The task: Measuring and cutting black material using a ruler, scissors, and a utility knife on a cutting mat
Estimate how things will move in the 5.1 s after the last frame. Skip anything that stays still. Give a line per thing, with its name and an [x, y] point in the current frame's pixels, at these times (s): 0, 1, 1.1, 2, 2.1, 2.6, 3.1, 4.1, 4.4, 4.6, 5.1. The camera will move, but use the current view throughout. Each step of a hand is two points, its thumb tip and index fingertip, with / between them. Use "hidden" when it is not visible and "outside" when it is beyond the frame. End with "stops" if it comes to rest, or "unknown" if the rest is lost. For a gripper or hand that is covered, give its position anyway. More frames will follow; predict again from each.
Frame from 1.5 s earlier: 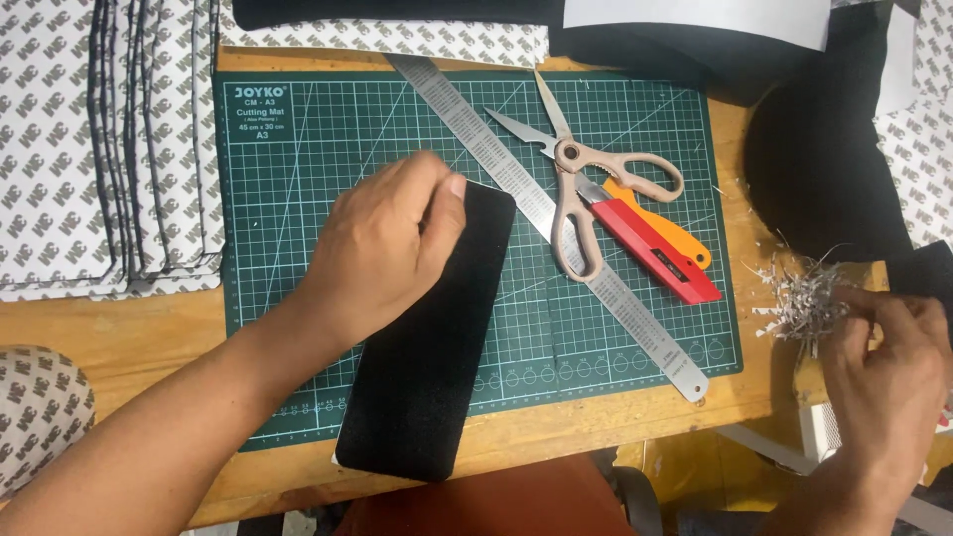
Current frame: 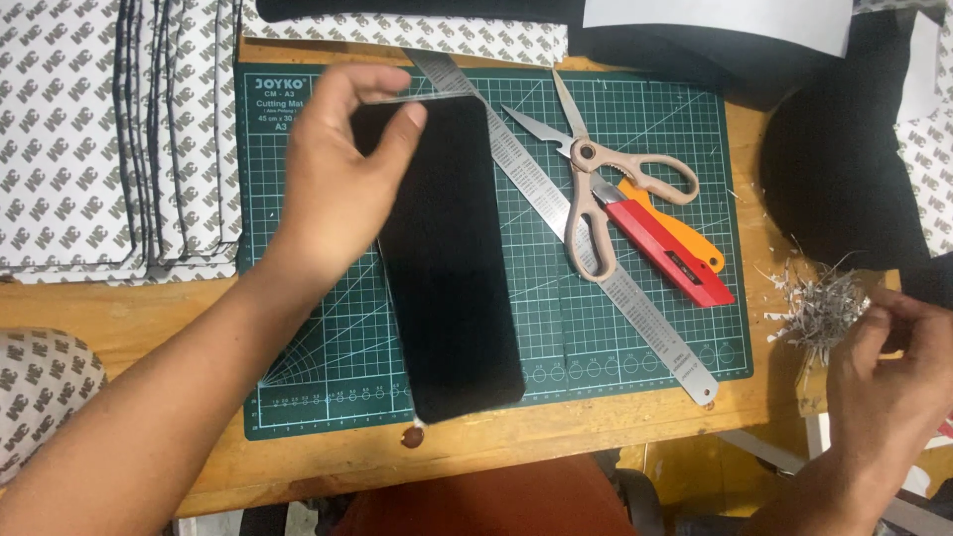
black rectangular fabric piece: [444, 256] [432, 223] [434, 225] [459, 300] [459, 300] [394, 257] [413, 328] [380, 325] [430, 320] [436, 293] [439, 285]
beige-handled scissors: [588, 155] [588, 155] [588, 155] [588, 155] [588, 155] [588, 155] [588, 155] [600, 152] [645, 135] [652, 150] [640, 165]
left hand: [413, 110]/[400, 82] [349, 82]/[350, 61] [352, 80]/[349, 70] [462, 209]/[418, 174] [516, 308]/[496, 259] [528, 337]/[506, 296] [533, 335]/[510, 299] [542, 336]/[575, 265] [512, 222]/[514, 214] [469, 147]/[455, 149] [474, 153]/[473, 138]
right hand: [884, 317]/[876, 297] [884, 323]/[866, 298] [886, 322]/[864, 293] [853, 296]/[849, 318] [858, 293]/[841, 328] [864, 305]/[864, 280] [727, 255]/[728, 266] [635, 207]/[643, 152] [681, 222]/[693, 124] [650, 254]/[661, 134] [632, 246]/[603, 174]

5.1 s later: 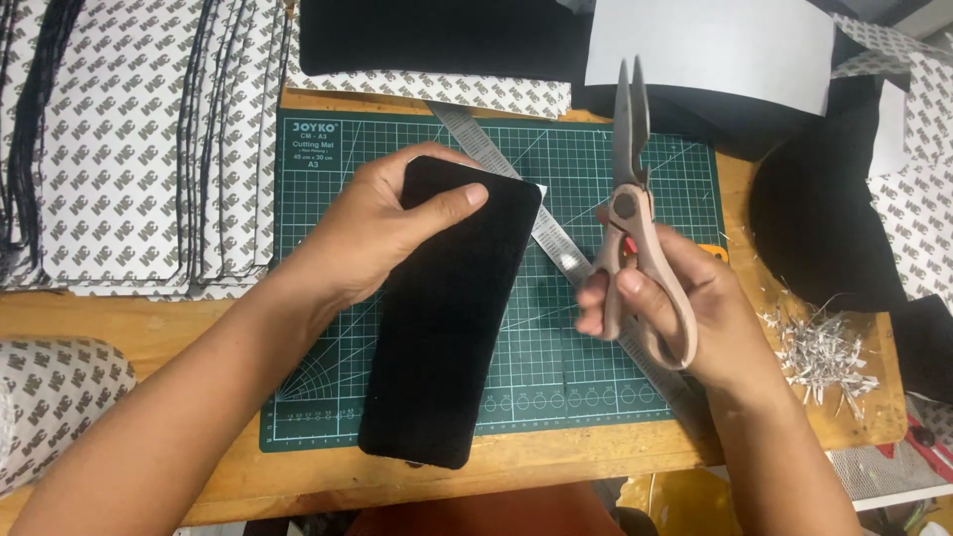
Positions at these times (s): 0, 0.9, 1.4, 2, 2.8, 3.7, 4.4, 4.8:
beige-handled scissors: [628, 211] [575, 251] [572, 248] [569, 246] [571, 247] [579, 256] stops
left hand: [480, 196]/[481, 183] [496, 204]/[487, 195] [497, 208]/[490, 200] [497, 206]/[488, 199] [495, 205]/[489, 198] [496, 212]/[488, 206] [496, 212]/[493, 205] [498, 216]/[496, 209]
right hand: [620, 283]/[597, 217] [591, 333]/[547, 275] [585, 329]/[546, 275] [583, 327]/[550, 278] [584, 324]/[550, 267] [593, 327]/[569, 269] [592, 326]/[568, 271] [593, 330]/[561, 274]

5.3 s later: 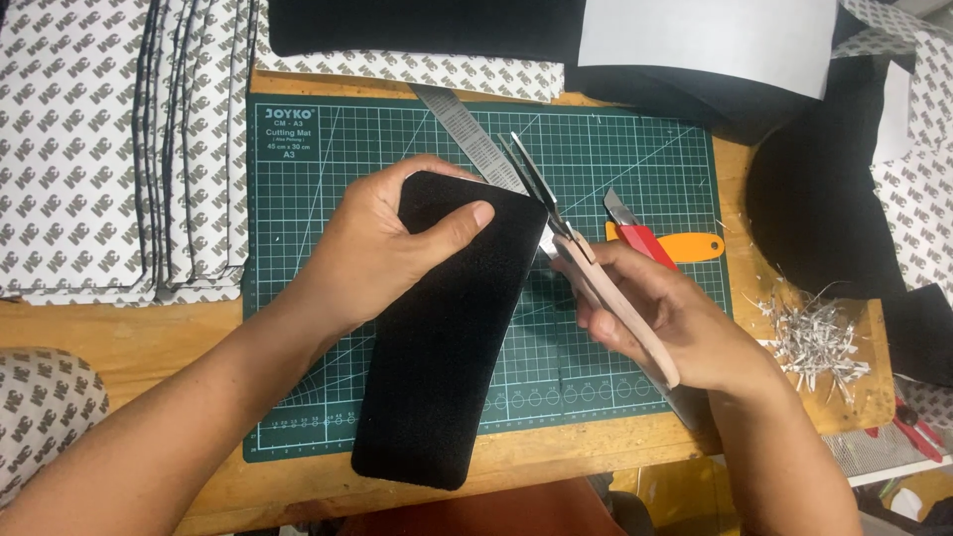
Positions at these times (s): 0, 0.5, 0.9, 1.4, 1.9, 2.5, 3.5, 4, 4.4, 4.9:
black rectangular fabric piece: [444, 329] [434, 330] [428, 340] stops
beige-handled scissors: [573, 250] [600, 225] [578, 228] [557, 240] [543, 247] [545, 241] [602, 218] [587, 206] [594, 193] [594, 193]
left hand: [488, 210]/[482, 201] [482, 210]/[479, 203] [465, 209]/[443, 155] [505, 253]/[503, 233] [498, 236]/[502, 245] [447, 199]/[457, 205] [492, 233]/[511, 214] [514, 259]/[520, 235] [539, 307]/[530, 274] [546, 330]/[538, 286]
right hand: [593, 327]/[565, 265] [604, 302]/[596, 237] [575, 297]/[592, 208] [560, 282]/[593, 199] [566, 270]/[586, 208] [569, 266]/[587, 206] [600, 288]/[623, 191] [604, 309]/[625, 210] [563, 327]/[580, 287] [563, 328]/[559, 313]

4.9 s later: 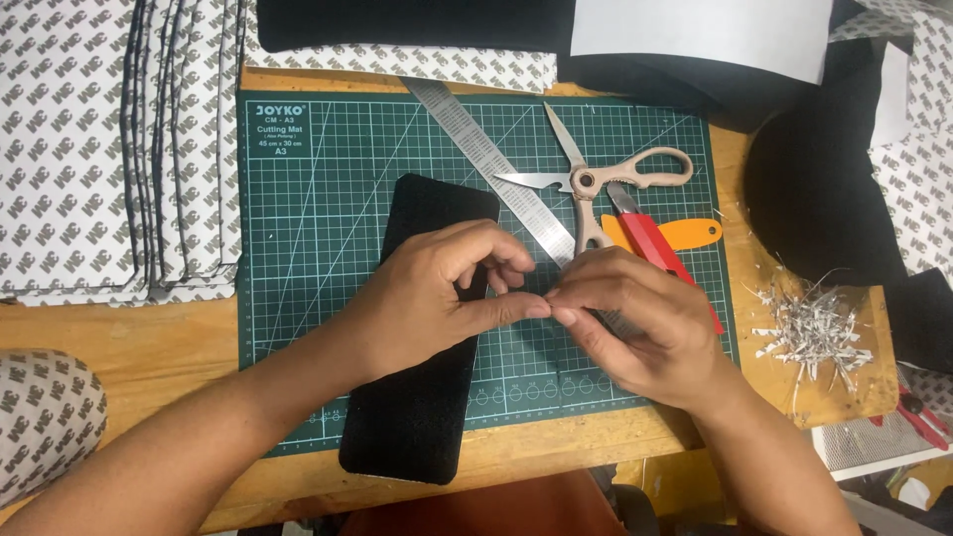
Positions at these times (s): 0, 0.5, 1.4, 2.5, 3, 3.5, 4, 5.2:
left hand: [540, 320]/[531, 277] [530, 293]/[526, 275] [462, 213]/[470, 198] [515, 328]/[498, 251] [520, 331]/[501, 251] stops
right hand: [556, 318]/[552, 303] [686, 274]/[696, 278] [826, 340]/[823, 344] [537, 313]/[518, 289] [532, 333]/[530, 316] [531, 340]/[534, 325] [535, 327]/[536, 321] [536, 328]/[536, 323]

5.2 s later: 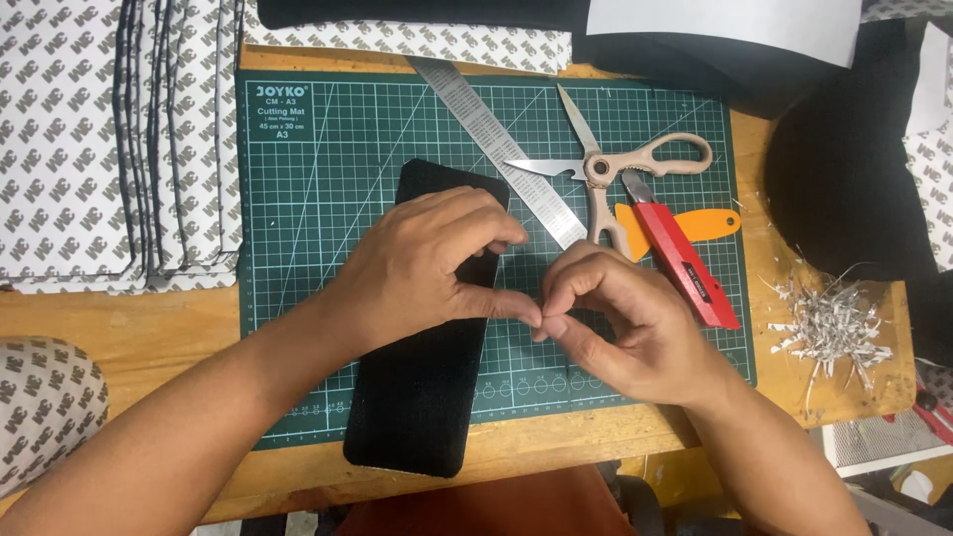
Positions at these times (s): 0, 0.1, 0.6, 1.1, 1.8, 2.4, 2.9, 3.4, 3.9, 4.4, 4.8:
black rectangular fabric piece: [423, 342] [423, 342] [423, 342] [423, 342] [423, 342] [423, 342] [423, 342] [423, 342] [430, 333] [448, 368] [460, 350]
left hand: [537, 326]/[517, 245] [536, 327]/[514, 250] [538, 317]/[517, 246] [538, 320]/[515, 248] [538, 321]/[520, 252] [535, 299]/[521, 245] [515, 242]/[515, 233] [475, 201]/[465, 192] [488, 245]/[467, 176] [508, 239]/[506, 224] [474, 227]/[480, 185]
right hand: [548, 325]/[548, 319] [548, 322]/[551, 319] [562, 311]/[566, 311] [547, 322]/[552, 311] [554, 314]/[556, 316] [569, 311]/[569, 310] [602, 277]/[589, 288] [723, 266]/[742, 259] [811, 315]/[864, 268] [547, 297]/[561, 201] [540, 247]/[543, 222]

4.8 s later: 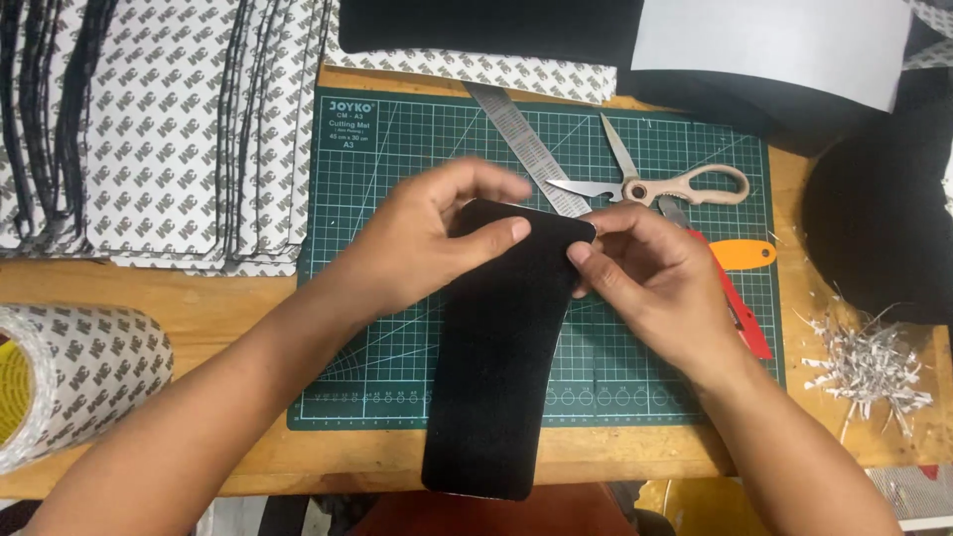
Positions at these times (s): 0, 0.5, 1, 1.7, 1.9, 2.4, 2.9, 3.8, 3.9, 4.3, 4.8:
black rectangular fabric piece: [499, 347] [508, 351] [512, 354] [517, 348] [515, 316] [483, 249] [480, 236] [448, 291] [445, 300] [416, 301] [394, 304]
left hand: [520, 234]/[527, 198] [510, 232]/[520, 211] [506, 233]/[519, 207] [503, 228]/[509, 172] [485, 199]/[491, 174] [413, 122]/[402, 96] [383, 118]/[376, 112] [493, 248]/[454, 246] [486, 255]/[449, 248] [482, 279]/[471, 239] [521, 339]/[538, 294]
right hand: [579, 259]/[583, 236] [575, 260]/[577, 221] [579, 252]/[584, 218] [591, 237]/[599, 229] [589, 239]/[612, 173] [549, 298]/[553, 216] [563, 290]/[564, 212] [614, 226]/[582, 203] [613, 233]/[590, 203] [686, 188]/[679, 169] [666, 336]/[676, 310]

